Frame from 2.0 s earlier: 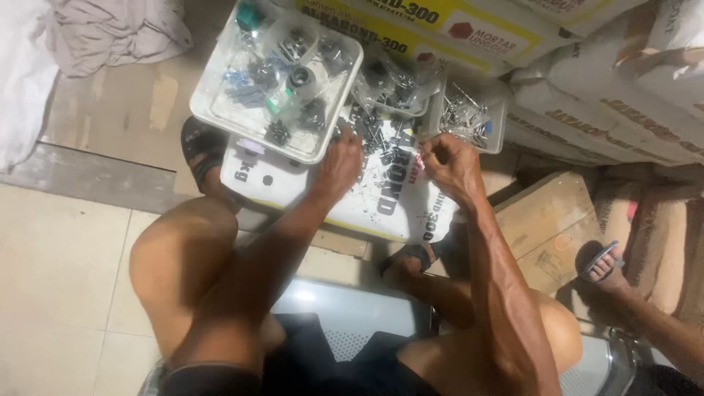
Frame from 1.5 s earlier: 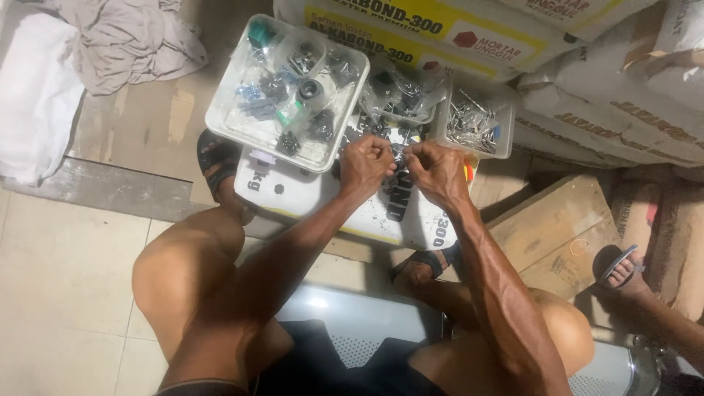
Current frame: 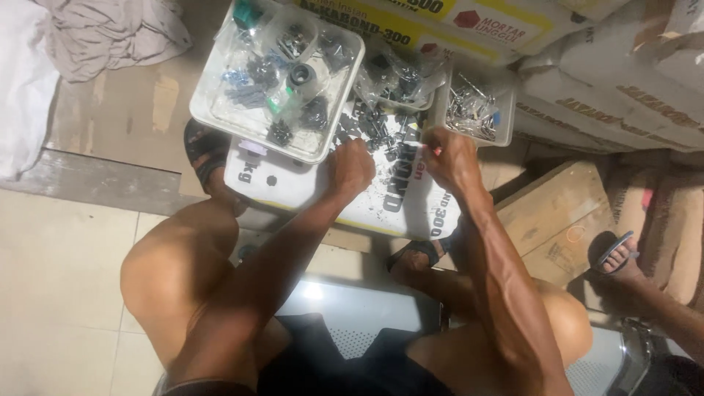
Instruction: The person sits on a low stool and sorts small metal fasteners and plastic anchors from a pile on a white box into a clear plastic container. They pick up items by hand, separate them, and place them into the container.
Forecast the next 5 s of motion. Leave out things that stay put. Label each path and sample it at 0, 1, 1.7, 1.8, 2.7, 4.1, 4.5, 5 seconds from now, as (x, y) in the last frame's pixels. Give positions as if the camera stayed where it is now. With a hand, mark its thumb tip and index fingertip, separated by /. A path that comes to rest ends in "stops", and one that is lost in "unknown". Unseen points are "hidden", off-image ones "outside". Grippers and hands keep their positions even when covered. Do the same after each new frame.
small metal fastener: hidden hidden (459, 168) (460, 167) (413, 146) hidden hidden hidden
left hand: (364, 154)/(363, 158) (354, 151)/(353, 150) (394, 148)/(397, 141) (405, 144)/(411, 136) (401, 127)/(398, 120) (374, 171)/(373, 163) (411, 154)/(417, 149) (403, 144)/(405, 148)
right hand: (421, 151)/(424, 149) (421, 169)/(423, 166) (463, 182)/(459, 158) (472, 178)/(465, 166) (424, 158)/(418, 138) (399, 181)/(399, 178) (437, 137)/(431, 132) (424, 150)/(420, 143)

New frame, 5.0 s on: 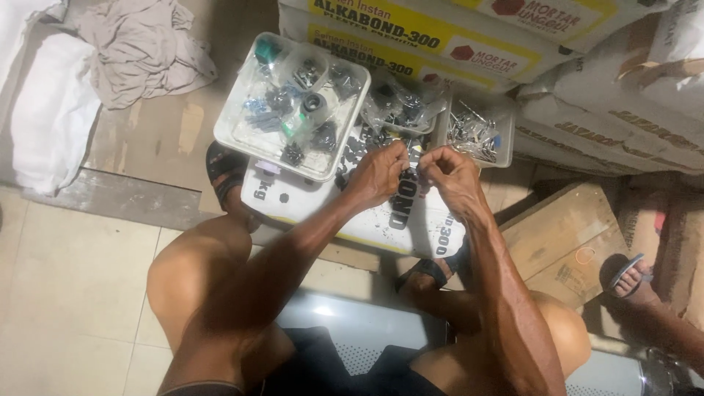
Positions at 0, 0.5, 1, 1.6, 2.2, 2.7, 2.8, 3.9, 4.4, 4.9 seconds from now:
small metal fastener: (418, 167) (402, 174) (411, 169) hidden hidden hidden hidden hidden hidden hidden
small metal fastener: hidden hidden hidden hidden hidden (403, 173) (403, 169) (419, 161) (407, 180) hidden
left hand: (402, 163)/(404, 167) (389, 172)/(398, 175) (406, 162)/(412, 162) (385, 178)/(381, 170) (365, 181)/(364, 171) (374, 185)/(373, 178) (390, 179)/(391, 172) (413, 157)/(413, 156) (397, 170)/(395, 172) (365, 172)/(369, 167)
right hand: (421, 169)/(417, 162) (409, 177)/(408, 174) (406, 172)/(412, 168) (416, 206)/(413, 203) (414, 185)/(418, 181) (403, 181)/(407, 175) (414, 170)/(410, 164) (422, 157)/(423, 155) (408, 181)/(410, 180) (428, 200)/(431, 186)

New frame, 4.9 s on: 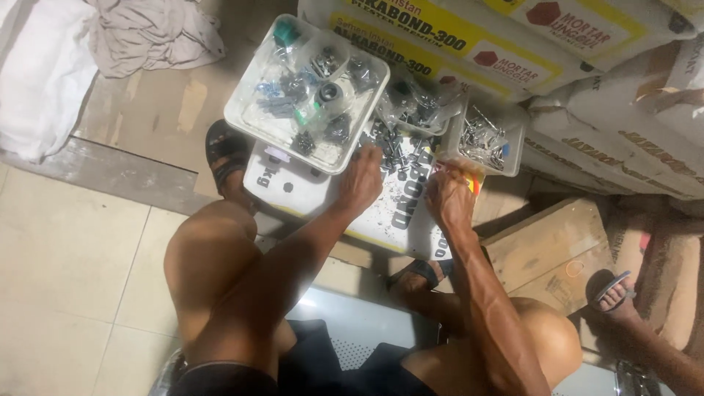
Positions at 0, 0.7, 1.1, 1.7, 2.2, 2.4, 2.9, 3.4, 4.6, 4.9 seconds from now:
small metal fastener: hidden hidden hidden hidden hidden hidden hidden (399, 168) (419, 165) (432, 159)
left hand: (374, 167)/(379, 162) (391, 187)/(391, 186) (408, 182)/(404, 187) (422, 166)/(418, 167) (374, 163)/(375, 162) (379, 169)/(380, 168) (381, 176)/(381, 175) (386, 177)/(394, 173) (406, 168)/(408, 172) (432, 161)/(429, 151)
right hand: (431, 201)/(435, 187) (419, 182)/(416, 176) (424, 184)/(421, 178) (426, 176)/(428, 164) (438, 185)/(436, 185) (437, 190)/(431, 188) (404, 187)/(405, 175) (403, 190)/(401, 175) (425, 171)/(428, 167) (434, 168)/(439, 157)

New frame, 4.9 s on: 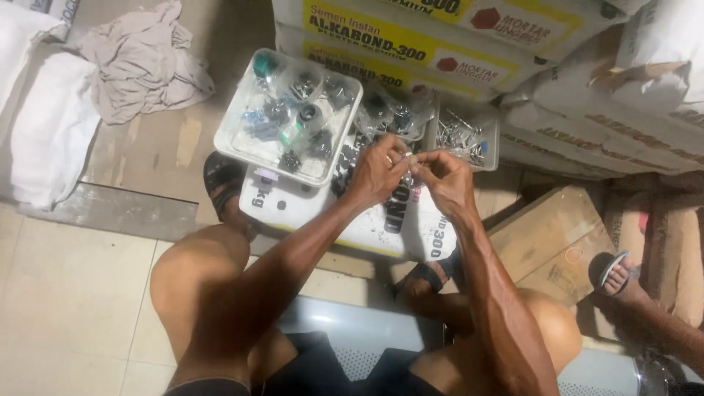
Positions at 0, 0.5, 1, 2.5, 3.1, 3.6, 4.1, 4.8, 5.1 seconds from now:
small metal fastener: (410, 161) (404, 190) hidden hidden hidden hidden hidden hidden hidden
left hand: (411, 162)/(408, 154) (392, 178)/(391, 173) (364, 175)/(361, 169) (392, 174)/(394, 179) (396, 170)/(396, 173) (369, 162)/(367, 160) (368, 171)/(367, 170) (386, 172)/(391, 176) (389, 166)/(395, 170)
right hand: (412, 168)/(416, 158) (402, 194)/(402, 188) (414, 191)/(414, 185) (407, 174)/(407, 169) (404, 182)/(406, 174) (412, 192)/(409, 186) (397, 179)/(395, 175) (409, 176)/(409, 165) (402, 167)/(401, 159)

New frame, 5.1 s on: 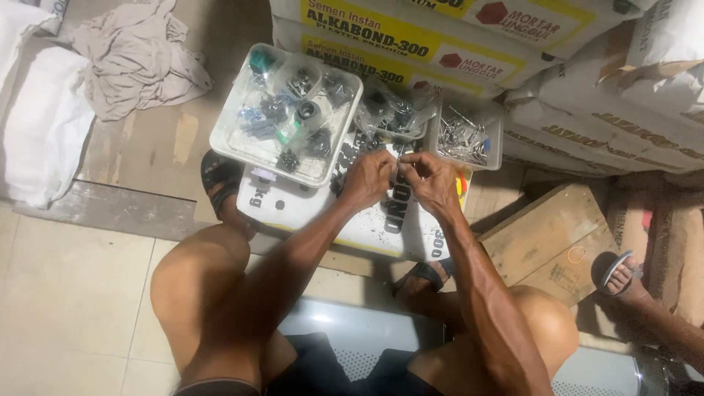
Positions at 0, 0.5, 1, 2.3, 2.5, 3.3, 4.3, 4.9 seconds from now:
left hand: (389, 167)/(395, 170) (389, 167)/(387, 167) (370, 167)/(368, 159) (401, 177)/(397, 180) (394, 179)/(390, 186) (404, 160)/(407, 163) (402, 164)/(406, 168) (373, 157)/(373, 157)
right hand: (402, 168)/(400, 160) (404, 181)/(404, 174) (414, 182)/(415, 177) (417, 179)/(418, 169) (408, 182)/(411, 170) (431, 172)/(432, 168) (409, 183)/(410, 176) (420, 184)/(418, 183)

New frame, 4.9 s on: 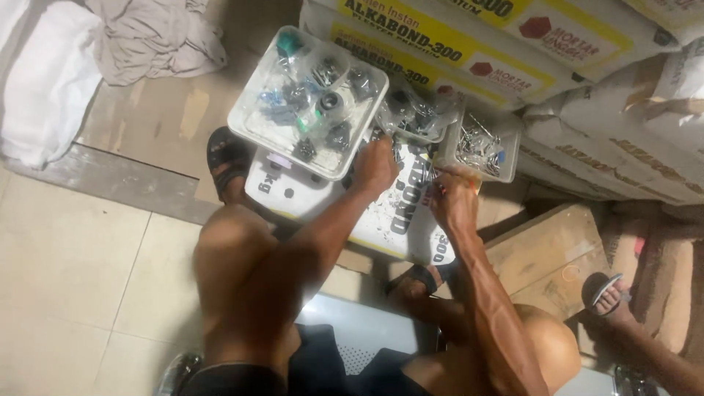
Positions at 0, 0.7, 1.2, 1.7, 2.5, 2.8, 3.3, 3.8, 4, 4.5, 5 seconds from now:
small metal fastener: hidden hidden hidden hidden hidden hidden hidden (430, 161) (432, 157) (432, 161) (432, 176)
left hand: (389, 155)/(388, 155) (386, 159)/(390, 160) (411, 166)/(412, 170) (432, 150)/(430, 142) (387, 157)/(391, 153) (398, 155)/(398, 150) (394, 159)/(393, 158) (414, 168)/(419, 167) (416, 166)/(414, 174) (421, 156)/(421, 158) (410, 157)/(404, 161)
right hand: (433, 187)/(432, 185) (395, 177)/(400, 171) (438, 167)/(440, 158) (443, 165)/(447, 156) (430, 196)/(435, 178) (407, 177)/(402, 167) (398, 180)/(401, 169) (435, 166)/(433, 155) (438, 164)/(439, 153) (438, 171)/(441, 158) (432, 183)/(435, 172)

